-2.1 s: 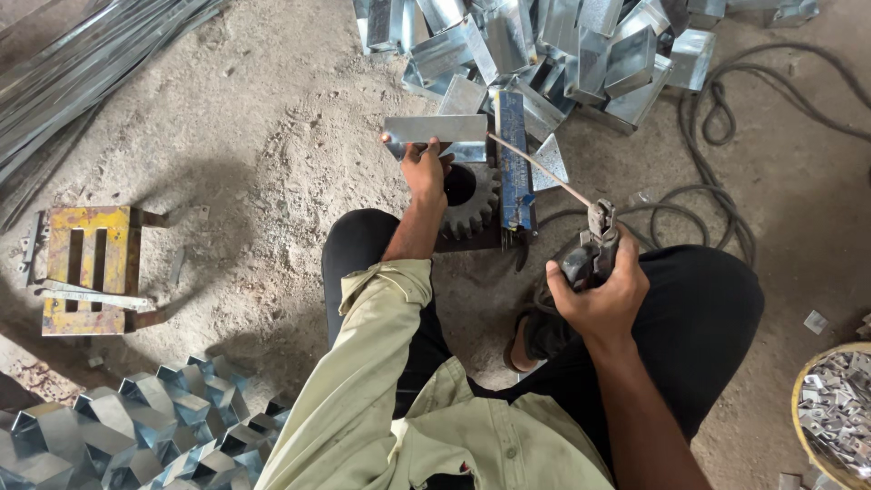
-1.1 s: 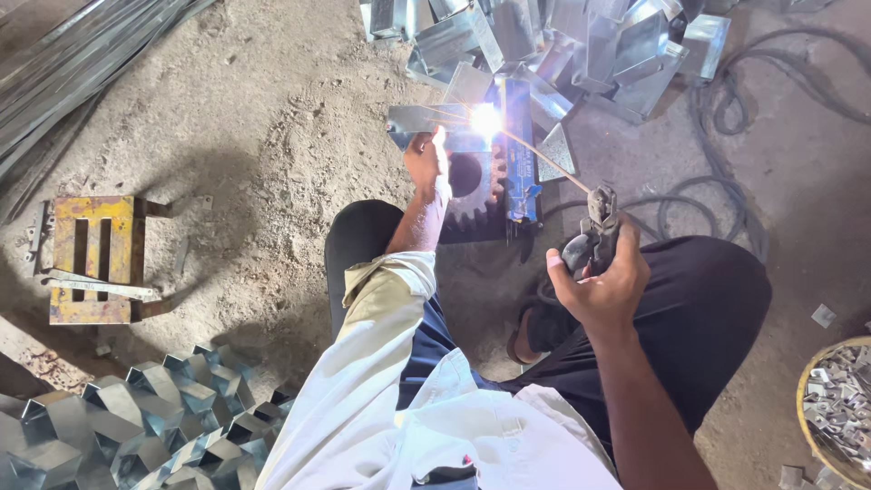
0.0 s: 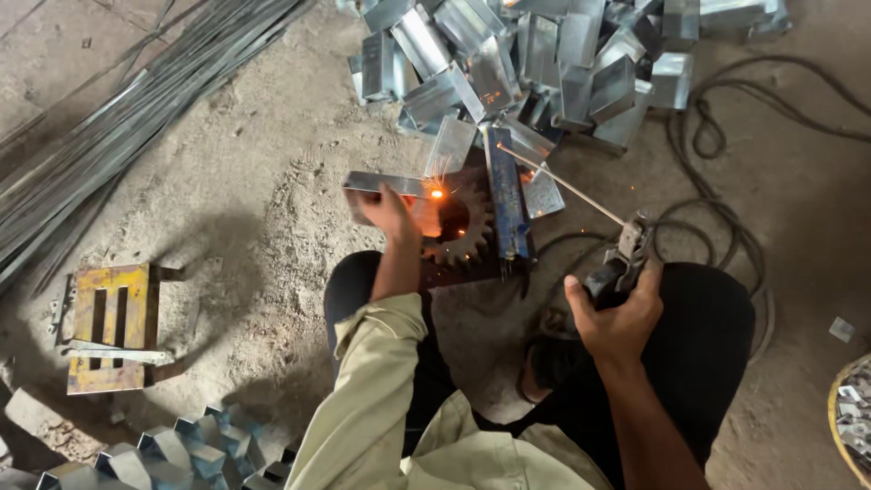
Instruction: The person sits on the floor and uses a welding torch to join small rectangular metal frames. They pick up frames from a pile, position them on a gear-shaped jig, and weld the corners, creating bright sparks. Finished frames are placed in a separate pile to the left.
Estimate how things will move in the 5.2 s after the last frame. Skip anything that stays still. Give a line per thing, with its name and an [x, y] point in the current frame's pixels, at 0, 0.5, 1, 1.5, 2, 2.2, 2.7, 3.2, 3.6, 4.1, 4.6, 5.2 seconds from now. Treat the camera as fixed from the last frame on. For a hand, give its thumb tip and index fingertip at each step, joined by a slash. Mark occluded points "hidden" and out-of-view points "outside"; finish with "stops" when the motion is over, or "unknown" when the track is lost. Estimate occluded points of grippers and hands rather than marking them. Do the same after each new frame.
welding electrode holder with rod: [619, 265] [636, 251] [628, 254] [633, 262] [638, 267] [614, 278] [642, 294] [648, 277] [612, 278] [610, 284] [604, 275] [619, 278]
rectangular galvanized metal frame: hidden hidden hidden outside outside outside [270, 266] [434, 190] [438, 188] [446, 188] stops
left hand: [382, 181]/[360, 180] [421, 89]/[427, 59] [265, 386]/[267, 372] outside outside outside [307, 247]/[266, 213] [448, 201]/[458, 168] [451, 201]/[448, 151] [423, 169]/[413, 135] [404, 137]/[398, 125] [407, 139]/[397, 121]
right hand: [570, 277]/[631, 240] [585, 261]/[640, 238] [543, 232]/[584, 196] [565, 229]/[589, 203] [601, 273]/[646, 233] [578, 293]/[616, 251] [608, 297]/[643, 267] [597, 288]/[652, 261] [568, 293]/[621, 257] [567, 298]/[614, 259] [564, 292]/[606, 254] [573, 290]/[620, 266]

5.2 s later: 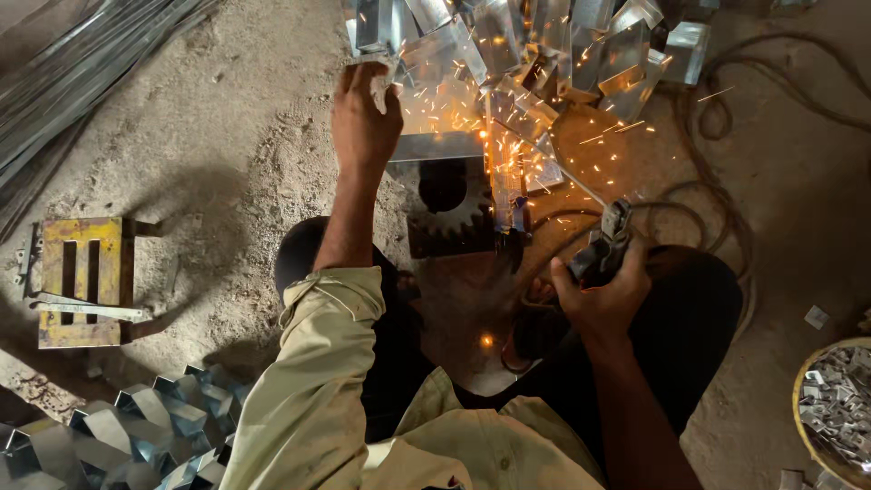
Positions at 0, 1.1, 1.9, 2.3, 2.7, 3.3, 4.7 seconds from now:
welding electrode holder with rod: [604, 248] [603, 248] [620, 248] [594, 249] [585, 246] [585, 244] [602, 241]
rectangular galvanized metal frame: [434, 154] [434, 154] [435, 106] [426, 139] [430, 141] stops
left hand: [396, 93]/[385, 72] [385, 101]/[379, 66] [440, 134]/[423, 116] [422, 138]/[419, 142] [426, 139]/[425, 143] [426, 136]/[428, 145] [428, 131]/[424, 133]
right hand: [558, 258]/[606, 236] [558, 259]/[606, 233] [568, 256]/[630, 224] [553, 264]/[605, 230] [544, 260]/[591, 226] [543, 261]/[591, 232] [556, 252]/[606, 227]

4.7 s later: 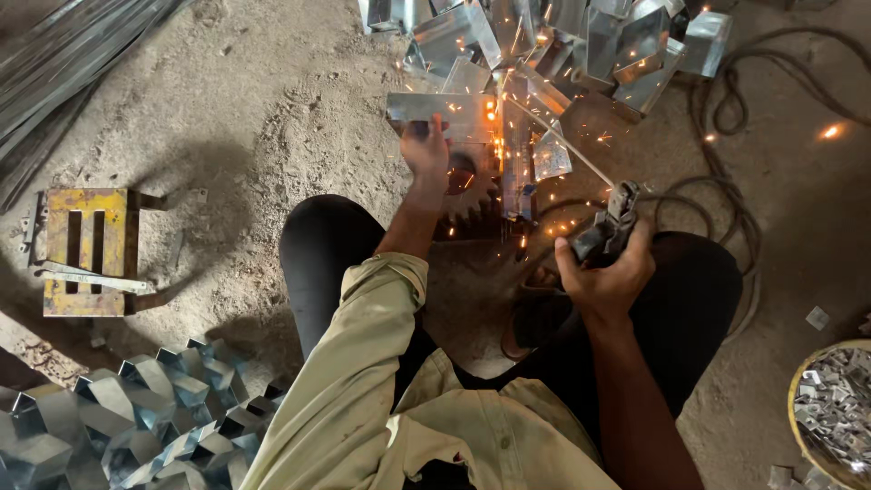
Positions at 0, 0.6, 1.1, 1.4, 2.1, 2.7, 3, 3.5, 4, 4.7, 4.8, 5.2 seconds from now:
welding electrode holder with rod: [610, 229] [622, 229] [619, 230] [601, 230] [595, 231] [635, 220] [596, 234] [587, 234] [593, 231] [621, 232] [623, 231] [594, 235]
rectangular galvanized metal frame: [441, 117] [460, 155] [444, 133] [443, 139] [446, 141] [445, 139] [445, 139] [445, 139] [445, 139] [448, 136] [445, 98] [433, 117]
left hand: [436, 113]/[432, 115] [466, 141]/[468, 140] [448, 122]/[452, 124] [451, 129]/[452, 123] [430, 102]/[437, 93] [431, 115]/[433, 95] [411, 101]/[414, 86] [408, 101]/[412, 87] [400, 92]/[396, 72] [457, 150]/[444, 122] [454, 122]/[435, 107] [428, 117]/[420, 114]
right hand: [562, 238]/[615, 214] [572, 239]/[633, 206] [571, 241]/[631, 210] [557, 243]/[610, 210] [554, 245]/[604, 213] [599, 221]/[629, 213] [555, 245]/[604, 213] [547, 248]/[597, 209] [553, 247]/[599, 211] [570, 241]/[629, 209] [570, 243]/[630, 209] [553, 248]/[604, 209]

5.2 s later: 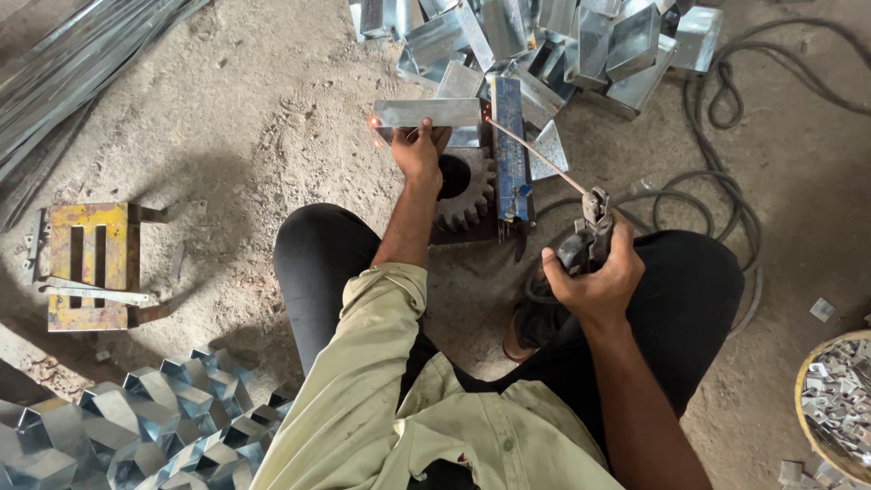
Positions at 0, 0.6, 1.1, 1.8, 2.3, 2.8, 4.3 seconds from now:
welding electrode holder with rod: [589, 235] [578, 230] [575, 231] [575, 227] [616, 221] [637, 222] [618, 221]
rectangular galvanized metal frame: [429, 121] [430, 117] [432, 123] [432, 121] [430, 125] [406, 124] hidden
left hand: [425, 122]/[416, 118] [426, 123]/[422, 122] [432, 121]/[431, 130] [421, 126]/[426, 123] [427, 125]/[421, 122] [404, 90]/[400, 88] [155, 435]/[114, 452]
right hand: [549, 249]/[599, 210] [538, 246]/[584, 208] [535, 245]/[586, 197] [537, 241]/[581, 204] [568, 231]/[621, 203] [589, 227]/[647, 200] [615, 200]/[620, 205]

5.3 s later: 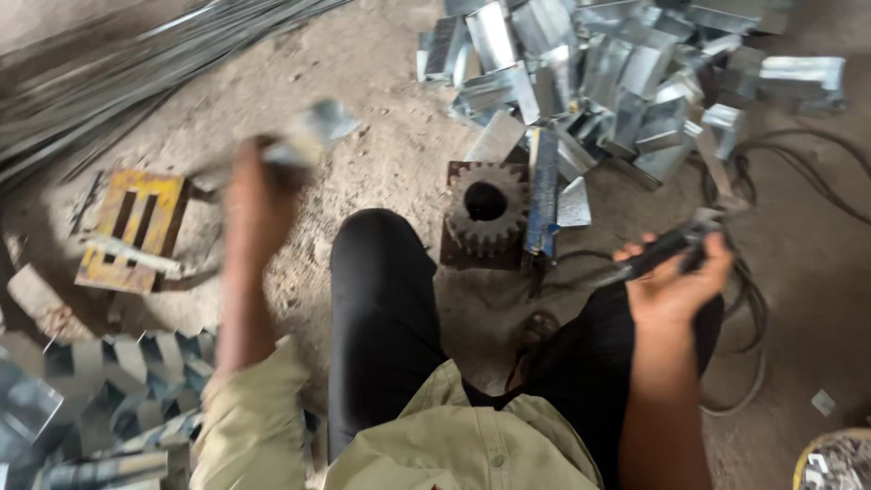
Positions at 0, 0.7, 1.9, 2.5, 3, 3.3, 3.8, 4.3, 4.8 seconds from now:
welding electrode holder with rod: [674, 245] [637, 222] [640, 217] [644, 214] [661, 221] [664, 221] [631, 225] [627, 218] [637, 219]
rectangular galvanized metal frame: [293, 143] [497, 138] [519, 134] [519, 134] [519, 134] [514, 118] [494, 136] stops
left hand: [313, 184]/[279, 145] [491, 165]/[506, 129] [464, 137]/[474, 110] [465, 137]/[462, 99] [495, 161]/[493, 116] [505, 145]/[486, 139] [481, 141]/[483, 145] [485, 144]/[488, 149] [484, 145]/[484, 154]
right hand: [722, 239]/[682, 224] [595, 243]/[667, 204] [598, 238]/[669, 201] [602, 238]/[673, 200] [611, 237]/[692, 208] [612, 241]/[693, 209] [593, 245]/[660, 204] [590, 243]/[656, 197] [594, 240]/[665, 199]

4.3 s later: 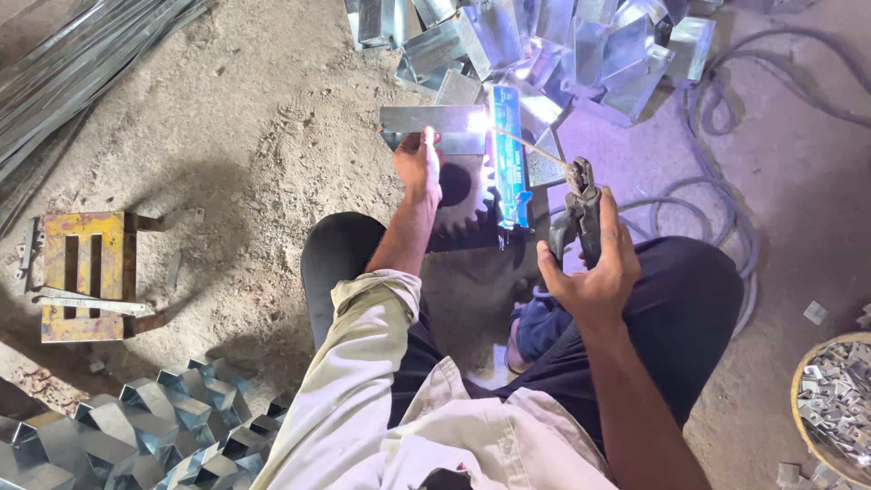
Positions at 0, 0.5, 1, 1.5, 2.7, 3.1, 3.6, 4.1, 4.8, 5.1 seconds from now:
welding electrode holder with rod: [581, 215] [592, 214] [584, 214] [581, 212] [606, 213] [597, 215] [591, 221] [594, 218] [608, 216] [619, 217]
rectangular galvanized metal frame: [433, 128] [434, 127] [433, 130] [435, 127] [428, 141] [436, 152] stops
left hand: [429, 130]/[433, 134] [430, 129]/[432, 138] [430, 130]/[430, 136] [429, 131]/[431, 132] [430, 155]/[446, 144] [440, 136]/[447, 135] [428, 138]/[441, 119] [413, 127]/[410, 96] [444, 151]/[436, 116] [433, 165]/[439, 141]
right hand: [546, 246]/[609, 188] [549, 242]/[618, 190] [547, 242]/[609, 190] [546, 244]/[608, 189] [561, 243]/[637, 196] [556, 246]/[626, 195] [554, 250]/[619, 197] [557, 250]/[621, 194] [564, 243]/[635, 195] [569, 243]/[647, 196]

